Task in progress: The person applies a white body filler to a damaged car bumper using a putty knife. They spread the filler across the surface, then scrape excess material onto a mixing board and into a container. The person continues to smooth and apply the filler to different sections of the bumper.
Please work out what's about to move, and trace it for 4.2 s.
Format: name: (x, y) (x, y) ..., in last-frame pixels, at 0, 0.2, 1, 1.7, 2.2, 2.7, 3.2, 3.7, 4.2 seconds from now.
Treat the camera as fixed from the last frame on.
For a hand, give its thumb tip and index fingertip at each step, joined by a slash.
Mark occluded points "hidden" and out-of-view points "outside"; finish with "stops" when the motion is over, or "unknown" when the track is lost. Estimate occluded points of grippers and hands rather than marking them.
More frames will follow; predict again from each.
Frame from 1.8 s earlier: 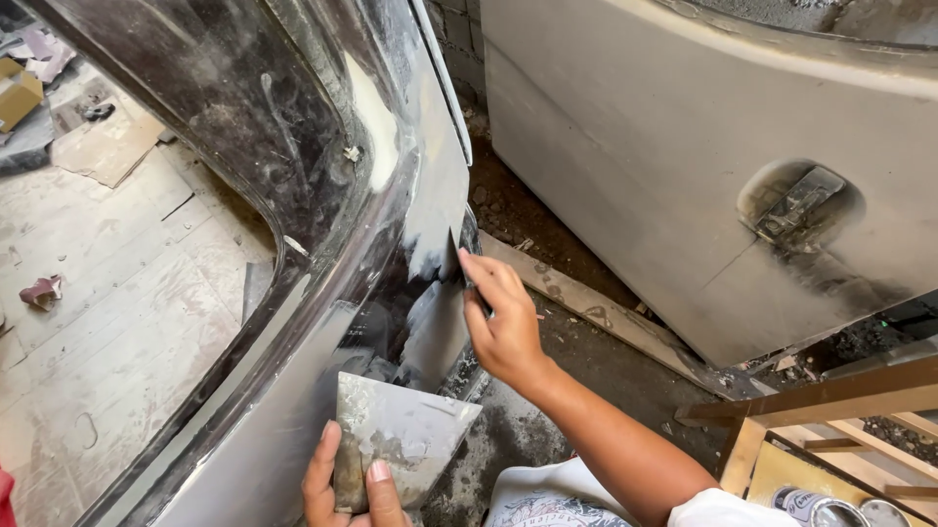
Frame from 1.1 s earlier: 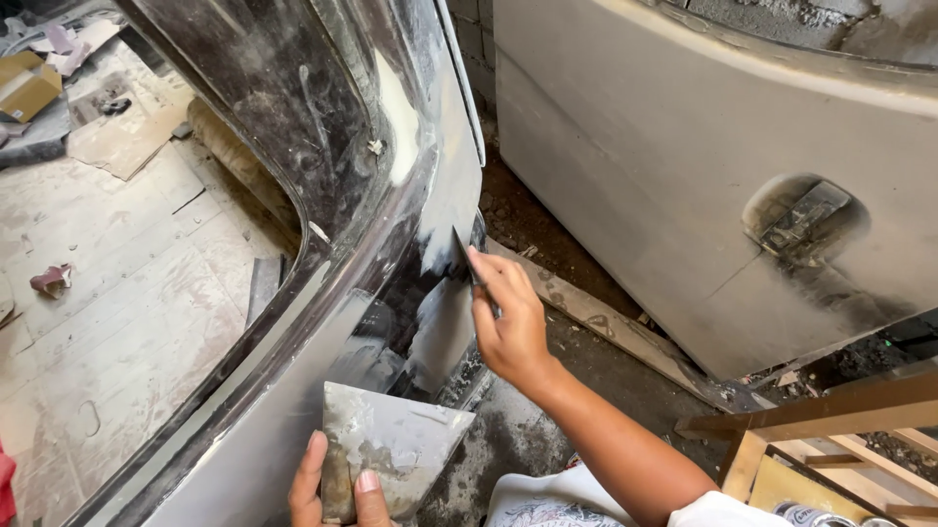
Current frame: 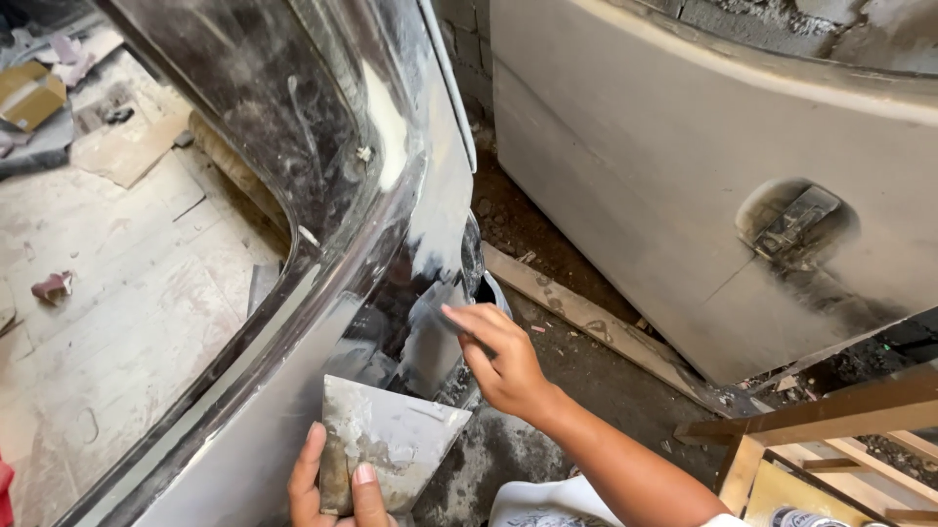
wide metal putty scraper coated with pale filler: (384, 438) (386, 445) (445, 287) (468, 291) (378, 334) (363, 324) (368, 311) (382, 326) (370, 324)
dark metal putty spreader: (459, 328) (474, 334) (565, 274) (513, 103) (397, 49) (386, 44) (367, 33) (360, 64) (398, 26)
left hand: (363, 464)/(315, 432) (363, 472)/(316, 436) (430, 323)/(374, 296) (466, 325)/(434, 284) (371, 370)/(329, 332) (351, 361)/(311, 321) (351, 344)/(313, 298) (364, 360)/(328, 313) (354, 356)/(310, 310)
right hand: (470, 340)/(448, 304) (493, 347)/(474, 318) (587, 271)/(563, 265) (534, 93)/(511, 78) (412, 47)/(396, 25) (401, 42)/(379, 17) (378, 57)/(351, 1) (373, 104)/(348, 35) (414, 33)/outside

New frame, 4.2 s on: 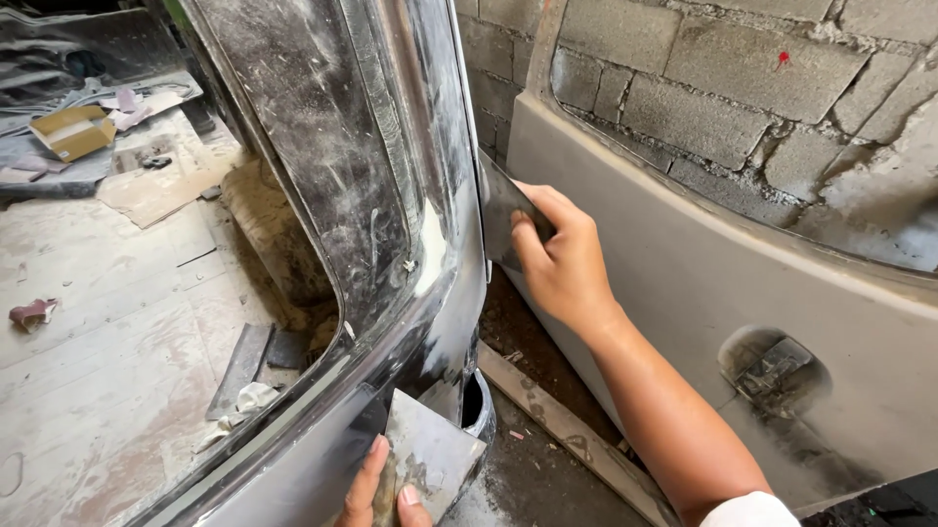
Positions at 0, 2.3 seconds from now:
dark metal putty spreader: (506, 209) (437, 259)
right hand: (519, 217)/(503, 186) (462, 298)/(446, 245)

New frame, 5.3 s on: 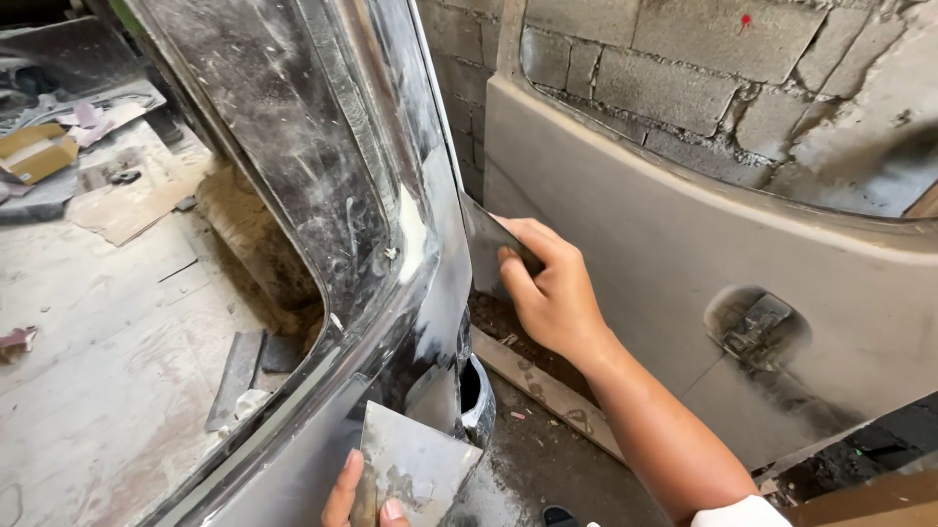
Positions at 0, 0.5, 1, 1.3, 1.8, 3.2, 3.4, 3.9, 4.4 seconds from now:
wide metal putty scraper coated with pale filler: hidden hidden hidden (429, 477) (417, 489) outside outside outside outside
dark metal putty spreader: (491, 246) (486, 222) (478, 247) (479, 267) (523, 349) (510, 282) (505, 300) (524, 451) (531, 305)
right hand: (506, 256)/(489, 220) (497, 227)/(482, 198) (490, 263)/(474, 224) (484, 291)/(472, 242) (540, 351)/(524, 330) (522, 298)/(508, 257) (514, 317)/(503, 270) (547, 457)/(524, 428) (543, 309)/(530, 278)

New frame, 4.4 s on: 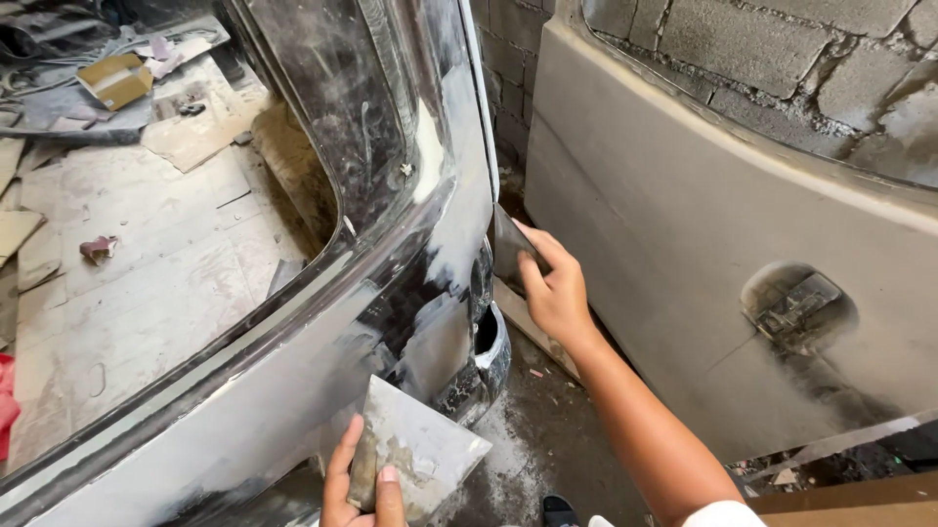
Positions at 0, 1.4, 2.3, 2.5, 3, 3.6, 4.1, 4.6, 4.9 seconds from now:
wide metal putty scraper coated with pale filler: (416, 444) (413, 458) (447, 458) (433, 480) outside outside outside outside outside
dark metal putty spreader: (511, 249) (513, 412) (540, 372) (528, 395) outside outside outside outside outside
left hand: (388, 468)/(357, 423) (385, 477)/(353, 430) (422, 478)/(387, 440) (408, 499)/(377, 456) outside outside outside outside outside
right hand: (523, 253)/(514, 223) (534, 414)/(516, 388) (559, 366)/(544, 343) (552, 390)/(537, 363) outside/(509, 514) outside outside outside outside

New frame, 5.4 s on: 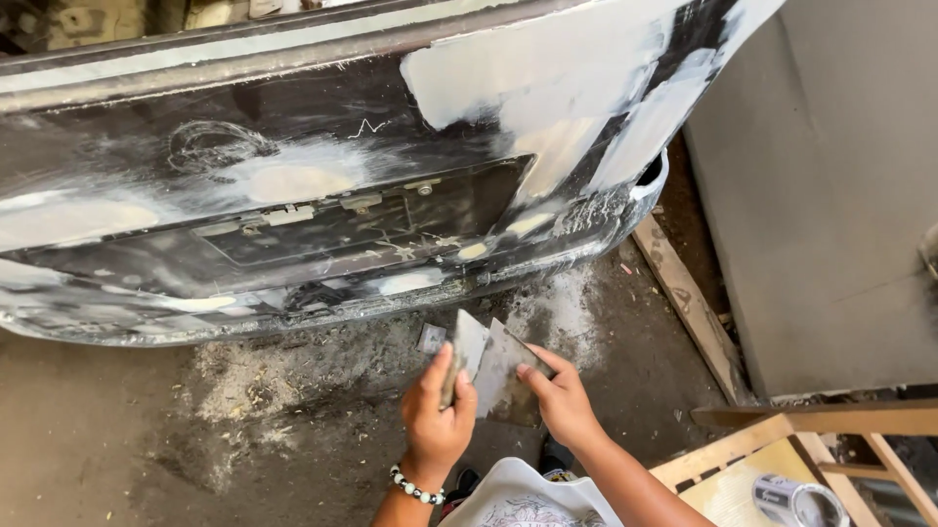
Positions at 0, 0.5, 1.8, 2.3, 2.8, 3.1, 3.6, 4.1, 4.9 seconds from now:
wide metal putty scraper coated with pale filler: (465, 351) (485, 304) (494, 251) (493, 221) (492, 217) (494, 213) (495, 212) (504, 212) (512, 211)
dark metal putty spreader: (507, 372) (539, 300) (534, 263) (528, 246) (529, 244) (525, 240) (510, 237) (536, 247) (520, 232)
left hand: (465, 374)/(446, 345) (478, 327)/(473, 295) (485, 267)/(488, 235) (481, 236)/(491, 206) (481, 229)/(490, 200) (481, 227)/(490, 199) (482, 225)/(491, 197) (487, 225)/(499, 198) (500, 222)/(510, 196)
right hand: (521, 368)/(513, 350) (562, 305)/(560, 290) (539, 261)/(539, 255) (534, 246)/(540, 235) (539, 243)/(546, 235) (528, 239)/(542, 230) (505, 242)/(521, 229) (538, 250)/(549, 240) (510, 239)/(524, 223)

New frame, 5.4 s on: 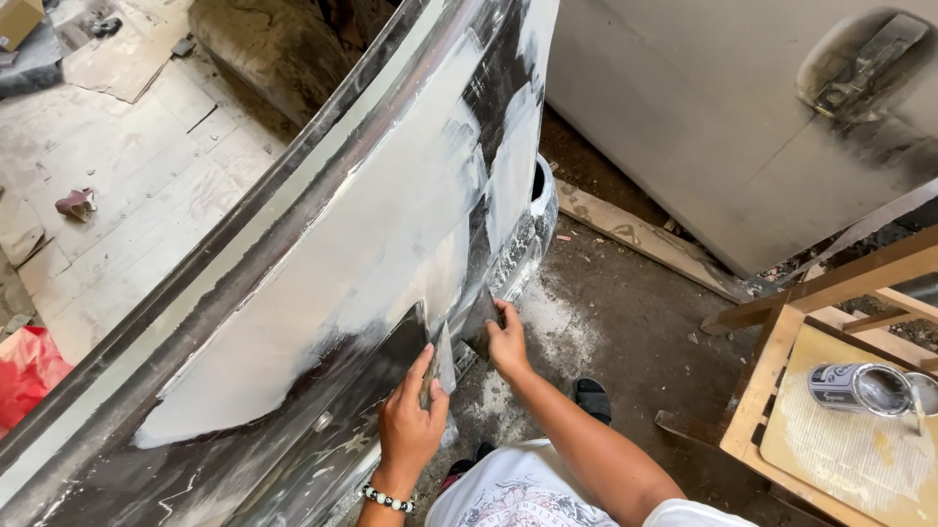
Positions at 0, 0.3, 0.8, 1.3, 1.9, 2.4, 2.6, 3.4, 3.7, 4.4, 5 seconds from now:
wide metal putty scraper coated with pale filler: (441, 360) (442, 359) (441, 356) (435, 361) (440, 353) (432, 359) (431, 362) (449, 392) (450, 398) (478, 391) (410, 408)
dark metal putty spreader: (482, 316) (478, 320) (469, 342) (485, 311) (461, 343) (479, 314) (481, 320) (509, 385) (513, 422) (512, 349) (485, 337)
left hand: (436, 382)/(427, 346) (438, 380)/(428, 343) (434, 377)/(423, 340) (429, 379)/(417, 342) (432, 376)/(420, 338) (426, 382)/(413, 346) (426, 385)/(412, 347) (432, 400)/(424, 380) (421, 409)/(412, 388) (479, 413)/(468, 384) (410, 427)/(397, 401)
right hand: (487, 320)/(487, 301) (481, 323)/(483, 301) (476, 351)/(472, 328) (487, 314)/(489, 293) (464, 357)/(459, 332) (483, 319)/(483, 296) (474, 334)/(476, 307) (527, 398)/(509, 372) (527, 432)/(508, 415) (530, 342)/(519, 326) (494, 332)/(492, 318)

